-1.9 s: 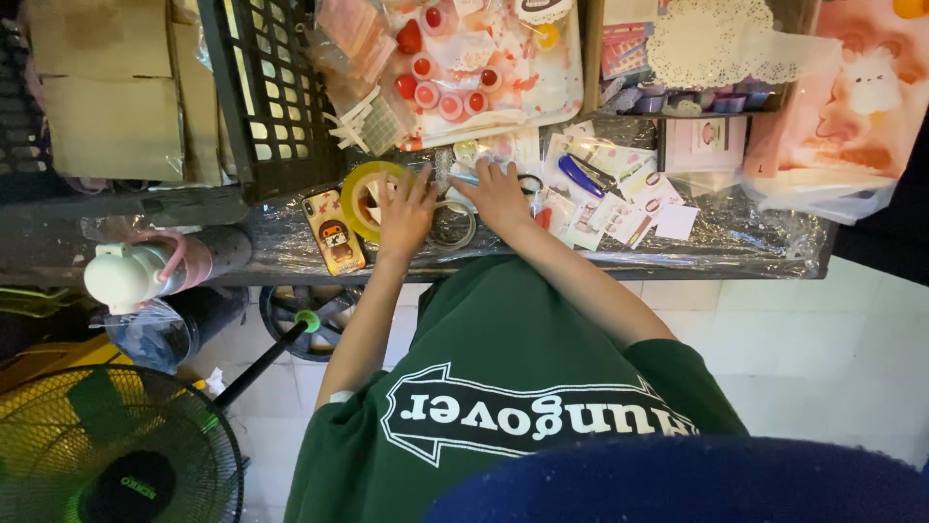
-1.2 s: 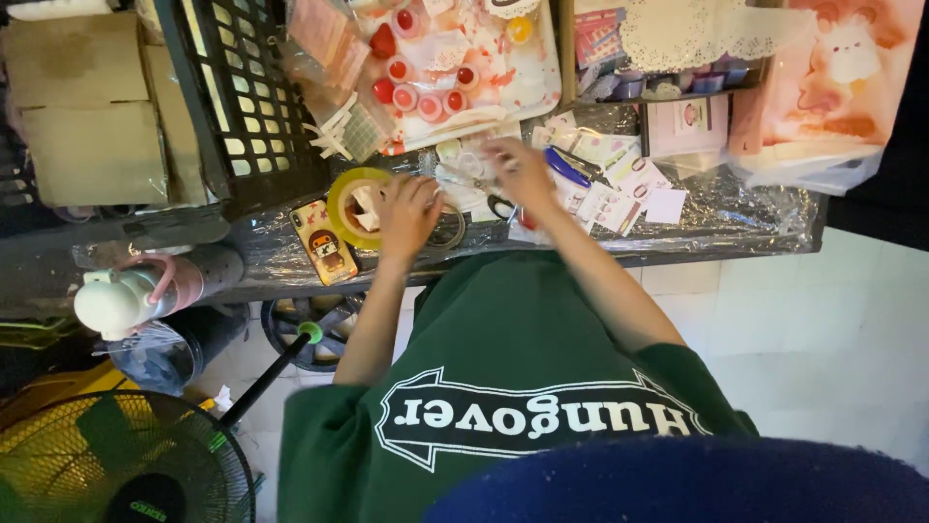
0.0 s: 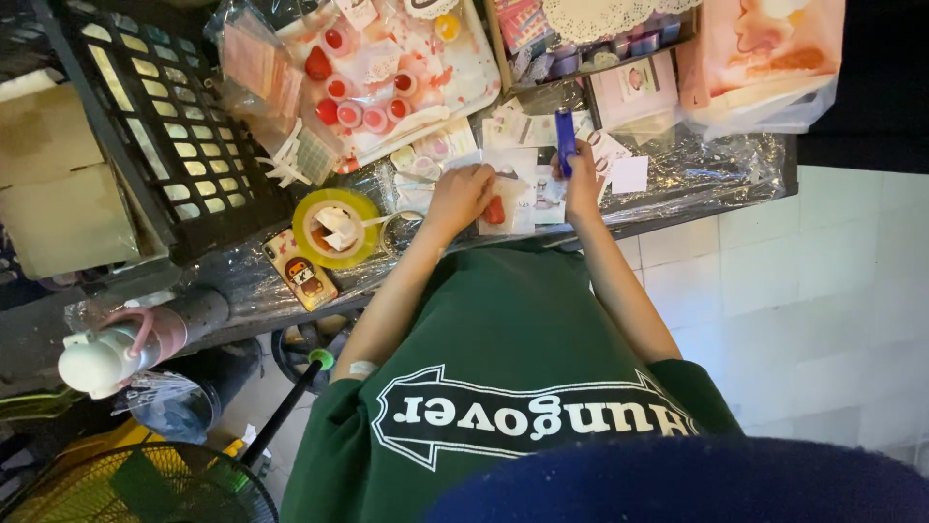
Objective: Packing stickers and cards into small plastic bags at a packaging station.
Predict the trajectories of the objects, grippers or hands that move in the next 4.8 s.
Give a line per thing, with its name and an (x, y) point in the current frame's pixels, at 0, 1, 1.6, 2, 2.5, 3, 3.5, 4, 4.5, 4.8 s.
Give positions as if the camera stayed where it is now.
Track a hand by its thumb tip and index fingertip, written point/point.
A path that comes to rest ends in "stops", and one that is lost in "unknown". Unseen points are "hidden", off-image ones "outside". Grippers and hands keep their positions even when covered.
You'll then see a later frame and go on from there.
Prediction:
blue stapler: (565, 141) (530, 168) (523, 168) (524, 167) (541, 156) (550, 158) stops
left hand: (491, 190)/(487, 181) (478, 198)/(477, 191) (470, 196)/(472, 190) (471, 200)/(474, 192) (464, 198)/(465, 191) (467, 198)/(469, 190) stops
right hand: (564, 153)/(563, 143) (509, 189)/(520, 169) (503, 186)/(510, 166) (506, 188)/(512, 161) (527, 167)/(555, 147) (483, 196)/(485, 186) (491, 194)/(491, 188) (490, 205)/(486, 193) (507, 188)/(503, 179) (500, 191)/(499, 182)

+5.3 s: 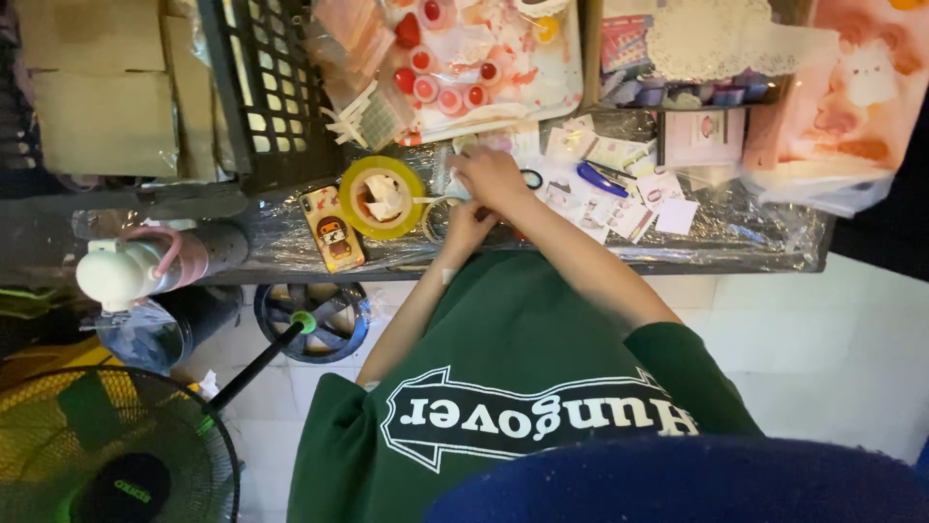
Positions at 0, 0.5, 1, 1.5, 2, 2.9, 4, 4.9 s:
right hand: (459, 178)/(451, 170) (443, 164)/(439, 160) (502, 167)/(505, 157) (558, 187)/(561, 208) (540, 207)/(543, 187) (521, 208)/(523, 202) (520, 208)/(524, 201) (546, 206)/(544, 198)

